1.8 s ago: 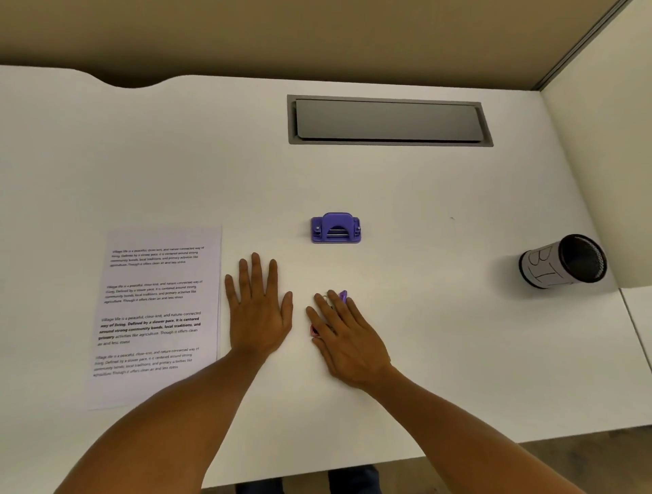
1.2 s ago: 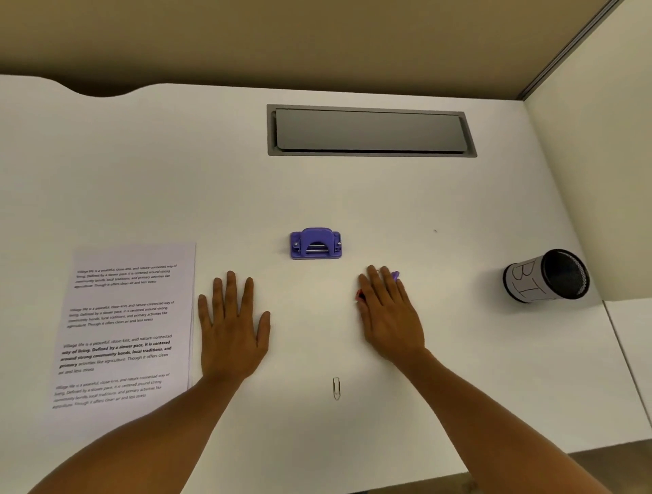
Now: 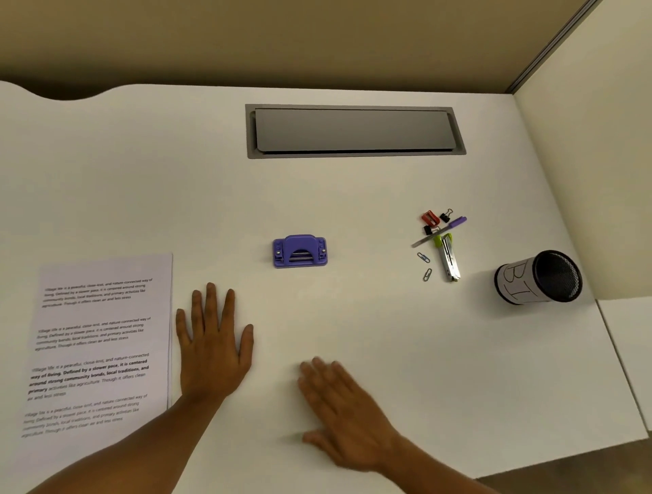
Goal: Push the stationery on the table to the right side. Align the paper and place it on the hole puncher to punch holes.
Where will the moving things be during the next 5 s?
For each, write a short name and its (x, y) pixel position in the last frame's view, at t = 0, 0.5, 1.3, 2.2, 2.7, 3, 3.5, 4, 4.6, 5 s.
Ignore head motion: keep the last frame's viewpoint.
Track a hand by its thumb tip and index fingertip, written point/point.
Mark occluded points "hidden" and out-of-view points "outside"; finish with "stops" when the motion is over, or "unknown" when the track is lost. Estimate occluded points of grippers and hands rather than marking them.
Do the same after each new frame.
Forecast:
pen with purple cap: (441, 231) (441, 231) (462, 219) (457, 200) stops
green and silver stapler: (448, 257) (448, 257) (458, 252) (453, 219) stops
red pencil sharpener: (431, 218) (431, 218) (429, 218) (416, 207) stops
black binder clip: (445, 217) (445, 217) (446, 217) (431, 192) stops
small blue paper clip: (424, 258) (424, 258) hidden hidden (428, 242) (426, 236) stops
small paper clip: (428, 275) (428, 275) hidden (433, 252) (435, 242) (434, 236) stops
left hand: (244, 326)/(225, 293) (245, 326)/(224, 292) (245, 327)/(224, 294) (246, 327)/(224, 294) (245, 326)/(224, 293) (245, 326)/(224, 293) (245, 325)/(225, 292) (110, 335)/(93, 311) (64, 385)/(18, 382) (78, 392)/(12, 396)
right hand: (304, 429)/(304, 374) (317, 375)/(336, 321) (399, 254)/(432, 231) (433, 237)/(477, 256) (394, 245)/(439, 254) (396, 241)/(441, 245) (329, 311)/(369, 291) (255, 349)/(282, 325) (163, 385)/(175, 390) (145, 390)/(172, 376)

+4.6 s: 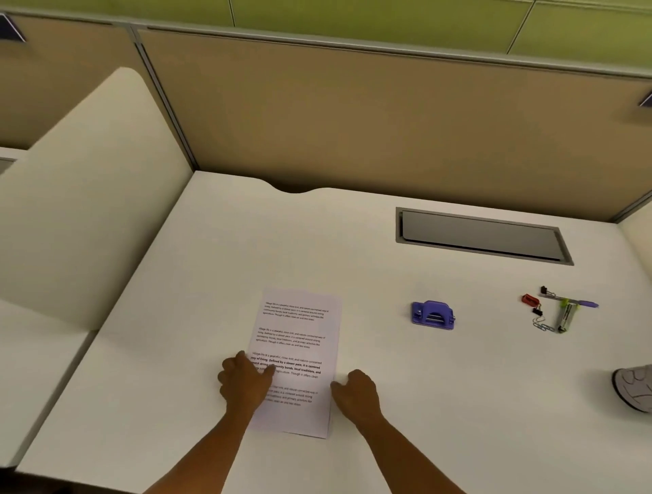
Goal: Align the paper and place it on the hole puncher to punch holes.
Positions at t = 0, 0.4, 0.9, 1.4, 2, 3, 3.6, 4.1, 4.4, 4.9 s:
stack of printed paper: (293, 360) (292, 357) (291, 356) (296, 359) (297, 363) (329, 383) (332, 384) (337, 389) (347, 395) (360, 391)
left hand: (274, 367)/(244, 359) (278, 376)/(241, 367) (279, 374)/(240, 365) (275, 375)/(255, 363) (265, 374)/(265, 363) (304, 386)/(299, 375) (306, 389)/(288, 366) (296, 392)/(290, 364) (299, 391)/(291, 375) (310, 413)/(307, 399)
right hand: (337, 386)/(345, 392) (325, 386)/(337, 384) (322, 386)/(335, 382) (322, 388)/(335, 385) (341, 394)/(355, 382) (347, 408)/(356, 395) (343, 407)/(383, 385) (365, 418)/(366, 403) (377, 445)/(364, 426) (368, 448)/(364, 427)

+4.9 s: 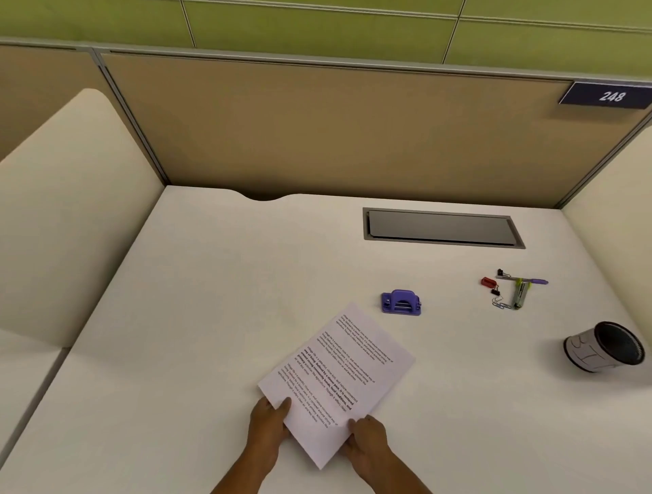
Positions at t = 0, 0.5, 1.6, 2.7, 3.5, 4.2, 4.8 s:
stack of printed paper: (336, 379) (321, 396) (323, 395) (394, 358) (399, 349) (403, 343) (403, 342)
left hand: (289, 404)/(286, 392) (262, 409)/(261, 395) (265, 398)/(267, 390) (336, 348)/(339, 351) (344, 341)/(346, 343) (350, 338)/(352, 340) (348, 335)/(352, 336)
right hand: (346, 432)/(341, 412) (387, 395)/(381, 389) (398, 407)/(385, 388) (466, 391)/(451, 374) (469, 380)/(457, 363) (472, 368)/(461, 352) (468, 366)/(456, 351)

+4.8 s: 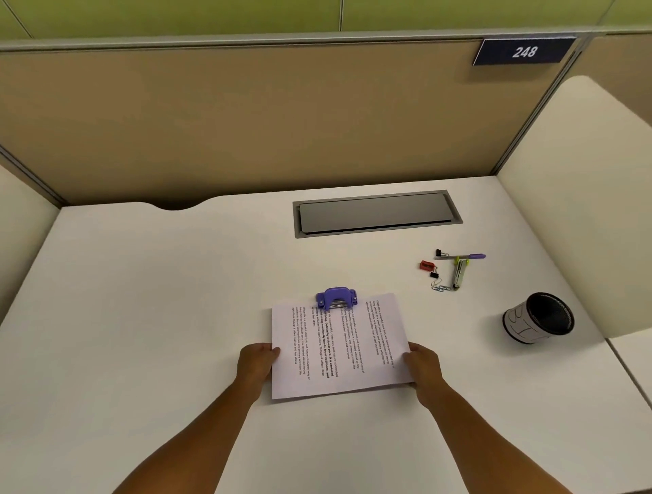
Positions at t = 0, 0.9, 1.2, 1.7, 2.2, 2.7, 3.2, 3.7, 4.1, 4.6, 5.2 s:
left hand: (277, 351)/(281, 353) (275, 341)/(272, 334) (289, 351)/(272, 326) (296, 381)/(276, 330) (296, 357)/(266, 326) (294, 342)/(272, 312) (303, 346)/(280, 316) stops
right hand: (407, 362)/(393, 348) (404, 355)/(397, 354) (410, 353)/(406, 351) (409, 358)/(413, 342) (396, 315)/(398, 309) (340, 272)/(343, 263) (311, 268)/(317, 262) (310, 268)/(316, 256) (308, 270)/(318, 251) (309, 270)/(317, 251) (310, 271)/(316, 256)

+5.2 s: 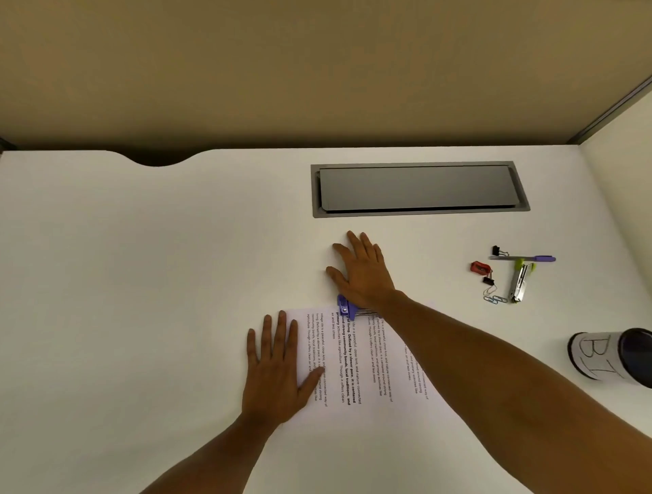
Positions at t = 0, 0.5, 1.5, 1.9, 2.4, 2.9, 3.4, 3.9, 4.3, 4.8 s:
stack of printed paper: (362, 363) (362, 363) (360, 380) (359, 391) (358, 392) (358, 385) (356, 387) (357, 386) (352, 401) (343, 427)
purple hole puncher: (356, 308) (362, 304) (363, 316) (360, 325) (364, 325) (369, 316) (367, 309) stops
left hand: (319, 367)/(291, 321) (318, 367)/(290, 322) (323, 378)/(289, 336) (321, 391)/(287, 359) (359, 346)/(340, 308) (359, 330)/(356, 293) (352, 319)/(356, 282) (347, 366)/(316, 309) (342, 382)/(322, 331) (328, 403)/(308, 369)
right hand: (331, 267)/(338, 244) (425, 332)/(457, 319) (408, 376)/(440, 367) (409, 387)/(440, 377) (409, 387)/(440, 375) (409, 384)/(442, 370) (406, 383)/(441, 368) (407, 387)/(441, 370) (403, 398)/(436, 378) (394, 414)/(424, 383)

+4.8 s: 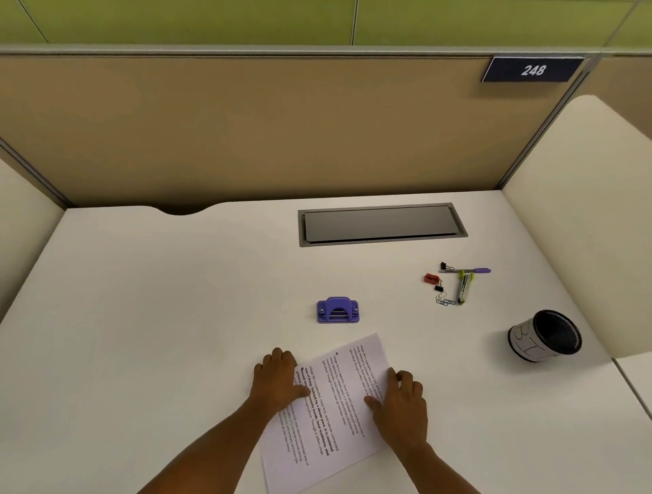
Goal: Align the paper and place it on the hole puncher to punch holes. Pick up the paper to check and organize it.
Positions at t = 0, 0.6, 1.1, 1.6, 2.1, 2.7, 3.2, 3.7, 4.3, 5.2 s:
stack of printed paper: (326, 410) (317, 424) (315, 406) (296, 390) (296, 397) (295, 396) (300, 389) (292, 378) (300, 380) (294, 423)
left hand: (312, 387)/(295, 362) (305, 393)/(298, 374) (284, 391)/(284, 378) (267, 402)/(263, 380) (265, 417)/(255, 396) (259, 406)/(249, 390) (260, 404)/(253, 391) (252, 397)/(244, 383) (250, 376)/(251, 351) (224, 440)/(222, 427)
right hand: (366, 391)/(391, 367) (375, 407)/(408, 390) (353, 405)/(379, 396) (343, 382)/(339, 374) (335, 399)/(327, 384) (342, 388)/(329, 374) (350, 386)/(335, 373) (350, 376)/(335, 367) (361, 360)/(339, 347) (374, 420)/(365, 405)

